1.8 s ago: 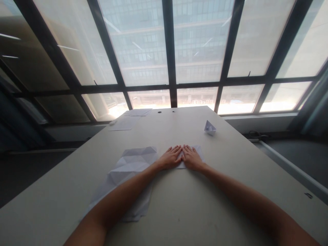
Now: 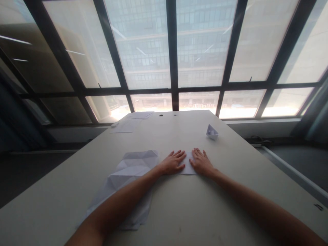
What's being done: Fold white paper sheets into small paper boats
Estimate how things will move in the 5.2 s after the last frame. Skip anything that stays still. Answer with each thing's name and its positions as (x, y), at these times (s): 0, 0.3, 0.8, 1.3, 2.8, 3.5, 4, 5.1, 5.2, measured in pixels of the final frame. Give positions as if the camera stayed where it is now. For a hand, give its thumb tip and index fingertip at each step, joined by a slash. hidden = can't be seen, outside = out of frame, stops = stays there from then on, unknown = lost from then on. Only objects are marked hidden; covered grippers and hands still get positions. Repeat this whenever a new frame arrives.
left hand: (185, 166)/(187, 154) (188, 166)/(190, 154) (184, 163)/(180, 152) (185, 164)/(186, 154) (188, 167)/(188, 155) (188, 166)/(188, 156) (188, 166)/(190, 158) (186, 163)/(188, 155) (188, 165)/(189, 154)
right hand: (190, 160)/(192, 151) (186, 163)/(186, 152) (192, 159)/(195, 151) (189, 162)/(189, 153) (188, 163)/(188, 153) (192, 160)/(192, 153) (193, 158)/(193, 153) (190, 162)/(185, 158) (190, 163)/(185, 155)

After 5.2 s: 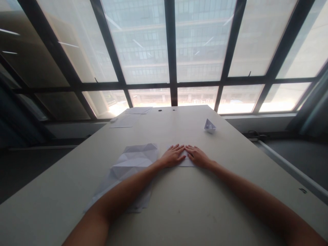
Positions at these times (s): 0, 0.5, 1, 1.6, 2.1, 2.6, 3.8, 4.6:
right hand: (188, 155)/(183, 148) (187, 155)/(184, 147) (191, 150)/(190, 145) (190, 152)/(188, 147) (190, 152)/(188, 147) (188, 155)/(183, 148) (188, 153)/(188, 146) (188, 154)/(187, 147)

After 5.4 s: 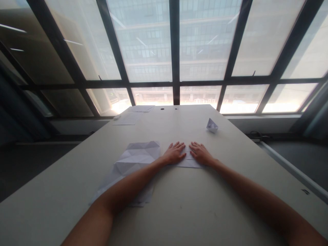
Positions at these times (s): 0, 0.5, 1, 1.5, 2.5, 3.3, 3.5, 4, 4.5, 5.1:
left hand: (186, 154)/(187, 145) (187, 154)/(187, 145) (179, 146)/(177, 140) (178, 146)/(177, 132) (188, 157)/(193, 153) (186, 153)/(190, 150) (186, 154)/(191, 152) (188, 155)/(188, 145) (186, 153)/(181, 143) (187, 156)/(190, 146)

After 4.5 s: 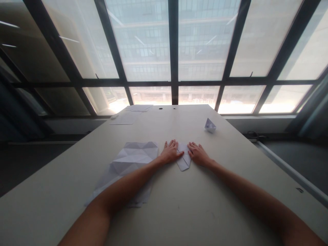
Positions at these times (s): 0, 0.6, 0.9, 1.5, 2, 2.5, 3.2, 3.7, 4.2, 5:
left hand: (184, 152)/(180, 143) (185, 156)/(188, 146) (185, 154)/(184, 144) (184, 158)/(188, 147) (185, 157)/(190, 152) (186, 161)/(190, 148) (187, 159)/(191, 154) (182, 149)/(186, 145) (187, 158)/(189, 147) (187, 157)/(190, 148)

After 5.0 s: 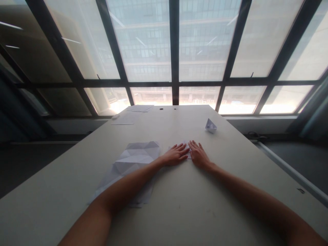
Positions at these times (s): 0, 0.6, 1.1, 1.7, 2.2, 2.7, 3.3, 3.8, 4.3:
white paper sheet folded into a boat: (188, 150) (187, 150) (187, 150) (185, 143) (186, 145) stops
left hand: (188, 157)/(191, 149) (186, 157)/(189, 146) (187, 155)/(189, 148) (177, 145)/(184, 144) (187, 157)/(189, 147) (183, 152)/(178, 143) (180, 149)/(180, 144) (181, 151)/(182, 144) (179, 148)/(182, 139)
right hand: (192, 152)/(189, 143) (187, 156)/(187, 145) (187, 154)/(186, 148) (195, 148)/(187, 143) (186, 157)/(185, 147) (192, 154)/(197, 146) (193, 149)/(193, 145) (194, 149)/(195, 144) (195, 146)/(194, 145)

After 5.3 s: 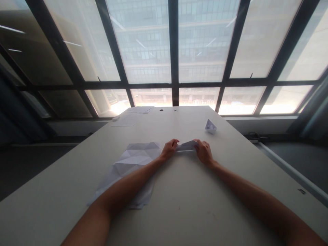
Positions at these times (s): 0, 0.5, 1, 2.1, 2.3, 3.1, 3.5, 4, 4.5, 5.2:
left hand: (178, 141)/(180, 143) (181, 146)/(181, 146) (182, 147)/(182, 148) (183, 149)/(183, 150) (182, 149)/(182, 148) (180, 147)/(181, 148) (178, 147)/(180, 148) (178, 150)/(181, 147) (178, 146)/(179, 144) (180, 148)/(182, 149)

